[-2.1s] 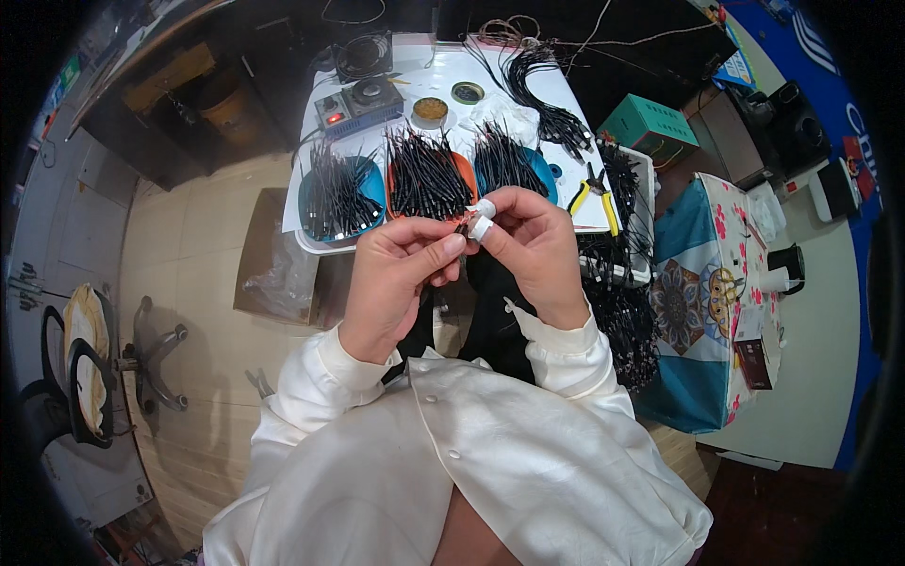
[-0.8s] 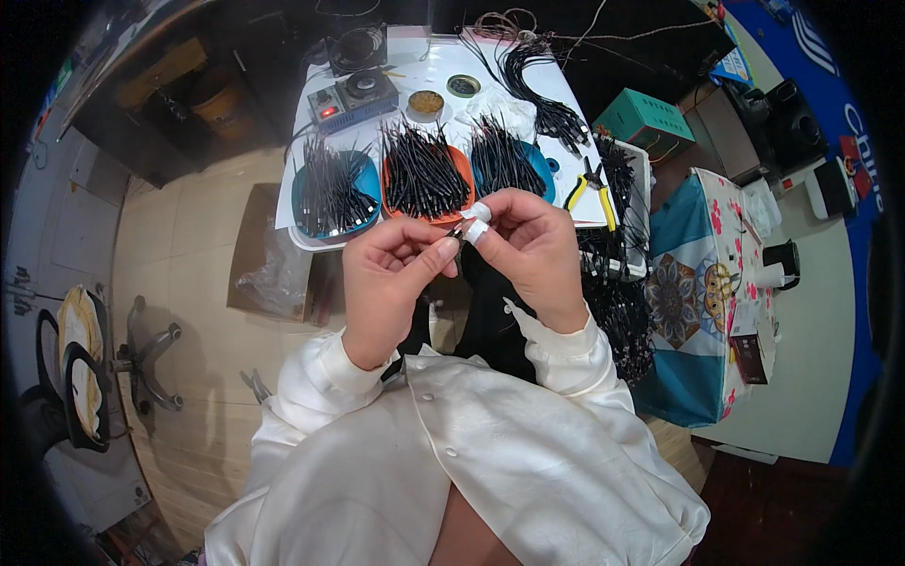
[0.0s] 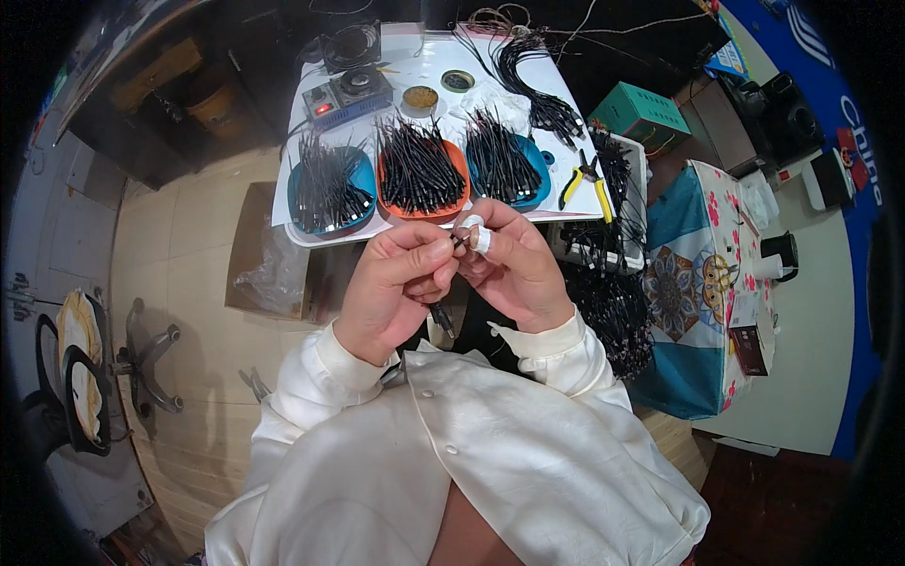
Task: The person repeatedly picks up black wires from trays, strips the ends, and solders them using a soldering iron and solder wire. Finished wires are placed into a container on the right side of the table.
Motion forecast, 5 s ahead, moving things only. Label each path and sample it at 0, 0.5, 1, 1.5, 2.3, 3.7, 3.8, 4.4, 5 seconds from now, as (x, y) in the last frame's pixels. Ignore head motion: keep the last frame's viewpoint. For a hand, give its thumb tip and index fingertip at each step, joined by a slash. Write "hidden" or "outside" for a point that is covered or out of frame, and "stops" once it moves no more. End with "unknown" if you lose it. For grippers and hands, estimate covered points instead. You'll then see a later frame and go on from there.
black cable bundle: (452, 248) (457, 251) (465, 252) (451, 220) (464, 232) (487, 234) (486, 234) (500, 243) (499, 255)
short black cable: hidden hidden hidden (509, 172) (472, 224) hidden hidden hidden hidden
left hand: (438, 242)/(451, 248) (442, 249)/(454, 252) (458, 265)/(465, 251) (453, 225)/(458, 227) (469, 197)/(477, 195) (483, 238)/(476, 225) (482, 238)/(475, 225) (491, 244)/(503, 253) (490, 256)/(503, 258)
right hand: (482, 238)/(470, 226) (474, 234)/(463, 226) (482, 238)/(471, 232) (511, 161)/(521, 162) (477, 252)/(482, 242) (496, 243)/(520, 252) (495, 245)/(519, 255) (515, 245)/(515, 230) (523, 244)/(508, 239)

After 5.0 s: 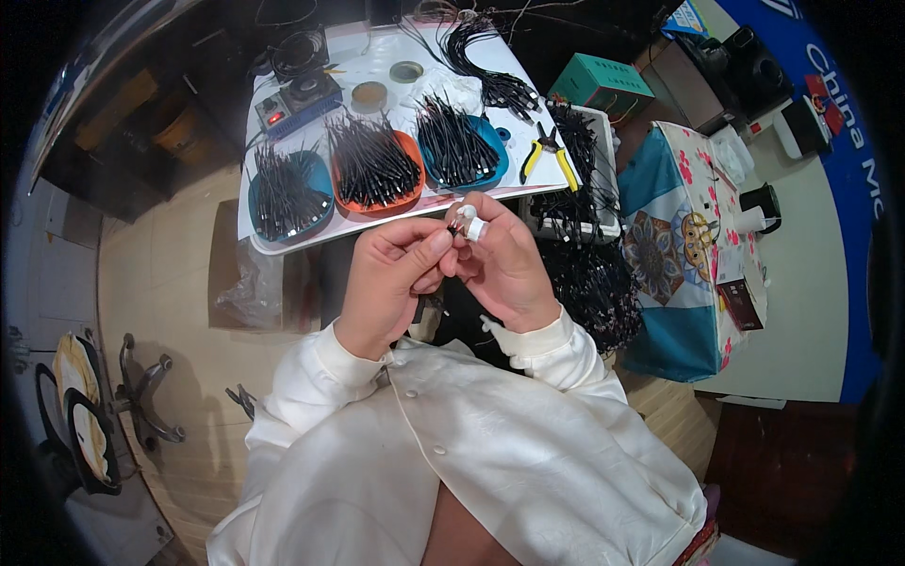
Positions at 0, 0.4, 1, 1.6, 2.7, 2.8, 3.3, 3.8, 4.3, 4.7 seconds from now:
black cable bundle: (451, 233) (450, 240) (459, 250) (418, 202) (403, 230) (419, 181) (442, 211) (467, 228) (462, 235) (470, 241)
long black USB cable: hidden hidden hidden (480, 80) (427, 243) (465, 199) (454, 207) (430, 329) hidden hidden
left hand: (442, 236)/(457, 236) (440, 242)/(456, 239) (453, 257)/(463, 255) (422, 203)/(433, 207) (413, 167)/(427, 162) (416, 191)/(433, 181) (440, 216)/(438, 200) (463, 232)/(474, 227) (450, 235)/(468, 249) (461, 244)/(476, 250)
right hand: (473, 219)/(459, 216) (473, 220)/(446, 219) (469, 225)/(444, 211) (480, 106)/(492, 108) (451, 256)/(446, 248) (485, 203)/(473, 195) (467, 207)/(476, 205) (483, 223)/(489, 214) (492, 231)/(491, 224) (502, 228)/(491, 221)

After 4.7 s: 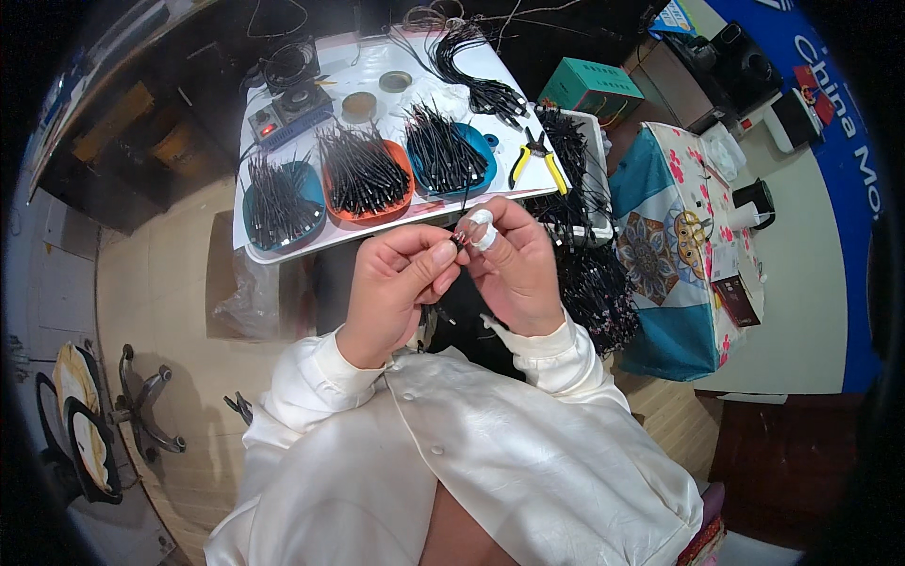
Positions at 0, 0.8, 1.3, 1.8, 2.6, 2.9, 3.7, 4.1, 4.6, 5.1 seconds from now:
black cable bundle: (455, 245) (459, 258) (449, 258) (428, 305) (403, 299) (400, 290) (399, 274) (420, 290) (435, 291) (428, 288)
short black cable: (465, 194) (465, 194) (465, 194) (465, 194) (459, 223) (480, 195) hidden hidden hidden hidden
left hand: (446, 248)/(461, 253) (453, 261)/(465, 257) (442, 256)/(455, 259) (434, 301)/(440, 305) (401, 297)/(411, 303) (394, 292)/(404, 298) (392, 277)/(405, 286) (412, 292)/(424, 300) (423, 310)/(428, 286) (423, 298)/(428, 290)
right hand: (486, 231)/(475, 225) (478, 239)/(458, 241) (464, 245)/(445, 242) (441, 293)/(453, 294) (462, 196)/(467, 196) (497, 180)/(489, 186) (465, 224)/(447, 198) (452, 286)/(441, 270) (465, 291)/(460, 278) (470, 292)/(463, 270)

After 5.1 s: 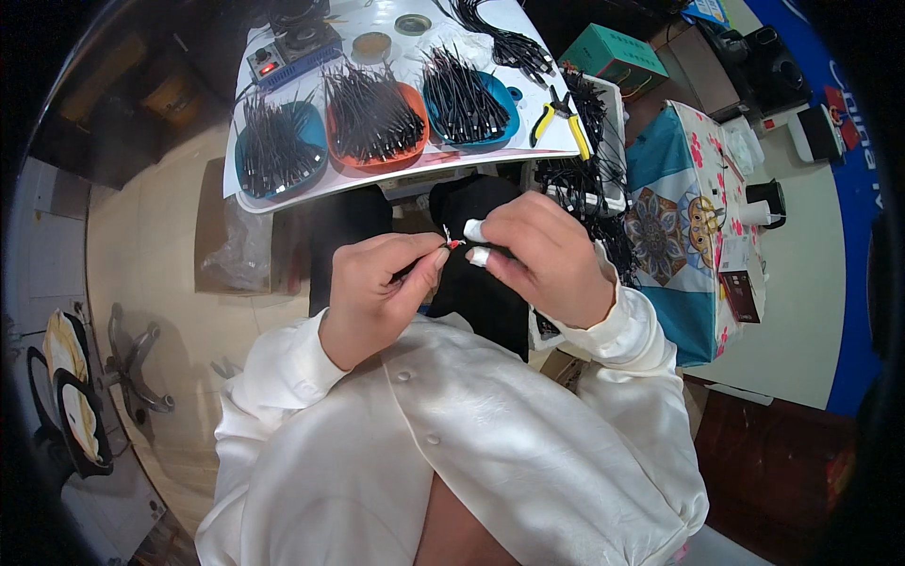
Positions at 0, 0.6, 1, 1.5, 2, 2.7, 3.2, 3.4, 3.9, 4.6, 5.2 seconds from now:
black cable bundle: (444, 248) (439, 252) (439, 252) (428, 272) (431, 271) (439, 277) (442, 276) (444, 273) (446, 285) (455, 304) (453, 291)
left hand: (438, 259)/(443, 250) (435, 263)/(441, 255) (432, 259)/(439, 251) (415, 266)/(425, 253) (421, 266)/(433, 257) (426, 271)/(438, 272) (437, 276)/(445, 272) (436, 267)/(446, 265) (434, 279)/(447, 284) (447, 290)/(462, 300) (443, 296)/(453, 283)
right hand: (489, 256)/(487, 231) (480, 257)/(475, 235) (465, 253)/(464, 232) (461, 266)/(458, 248) (464, 269)/(460, 248) (472, 274)/(472, 253) (480, 276)/(473, 266) (487, 283)/(488, 260) (481, 284)/(475, 265) (482, 309)/(485, 297) (480, 305)/(489, 280)

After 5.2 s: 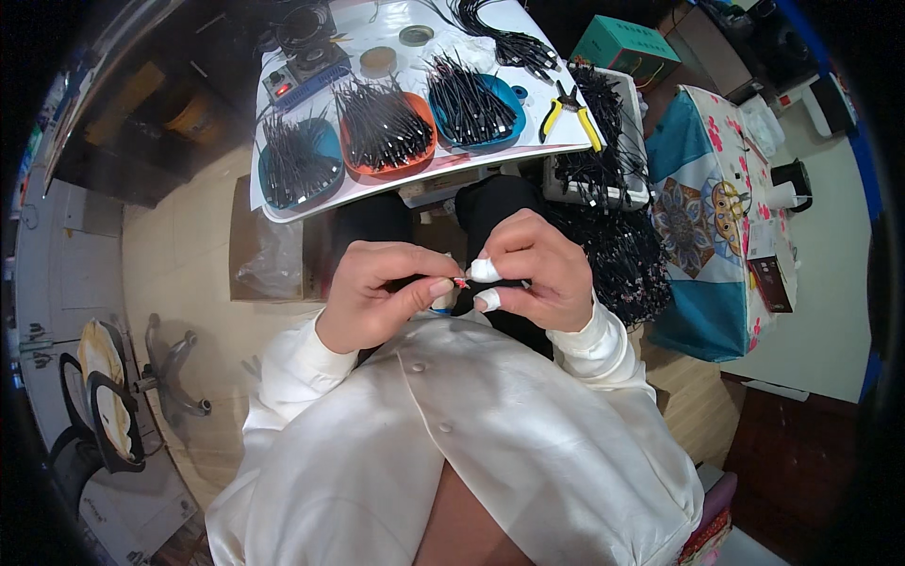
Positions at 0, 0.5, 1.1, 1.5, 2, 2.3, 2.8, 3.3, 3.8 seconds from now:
black cable bundle: (454, 283) (434, 241) (336, 96) (328, 107) (327, 107) (326, 101) (330, 93) (325, 109) (269, 101)
left hand: (444, 288)/(454, 276) (426, 245)/(432, 234) (358, 59)/(359, 57) (352, 71)/(352, 69) (353, 73)/(350, 70) (355, 57)/(358, 52) (360, 53)/(361, 50) (358, 71)/(354, 72) (299, 50)/(298, 50)
right hand: (482, 296)/(486, 270) (464, 259)/(468, 217) (468, 218)/(461, 193) (464, 217)/(457, 192) (464, 219)/(458, 196) (464, 219)/(458, 194) (463, 216)/(457, 194) (462, 221)/(457, 199) (463, 222)/(458, 203)

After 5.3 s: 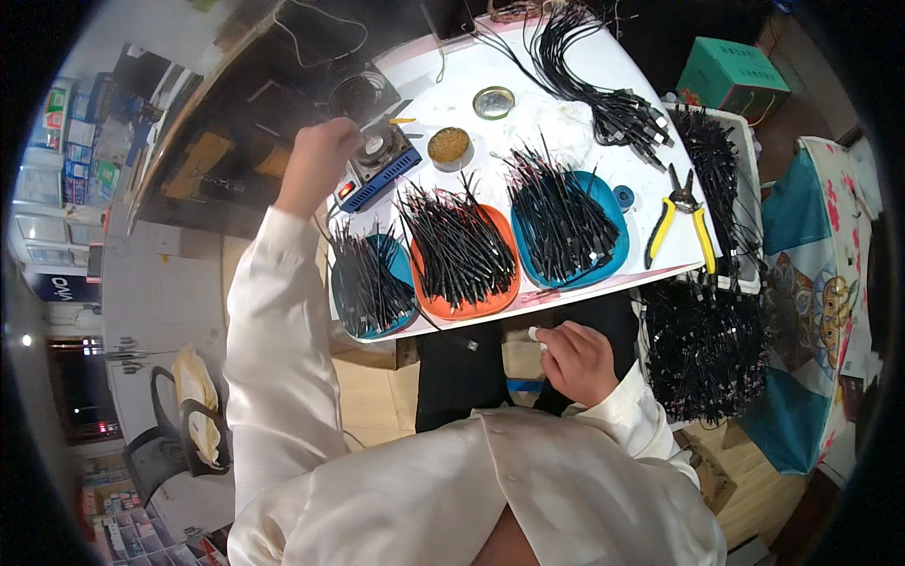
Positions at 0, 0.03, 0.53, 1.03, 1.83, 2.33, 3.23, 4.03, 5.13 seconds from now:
black cable bundle: (328, 226) (326, 228) (568, 377) (767, 199) hidden hidden hidden hidden hidden
short black cable: hidden hidden hidden hidden (380, 244) (347, 270) (419, 367) (456, 381) (471, 393)
short black cable: hidden hidden hidden hidden hidden (446, 218) (446, 350) (462, 380) (475, 392)
left hand: (360, 142)/(356, 139) (359, 142)/(355, 138) (592, 371)/(605, 332) (519, 364)/(530, 346) (387, 252)/(376, 251) (324, 250)/(331, 244) (403, 344)/(415, 332) (447, 383)/(460, 380) (461, 398)/(476, 396)
right hand: (550, 347)/(544, 335) (551, 347)/(544, 336) (531, 404)/(532, 369) (781, 161)/(765, 167) (535, 274)/(535, 263) (449, 239)/(464, 232) (448, 360)/(454, 352) (481, 377)/(480, 358) (493, 381)/(486, 360)

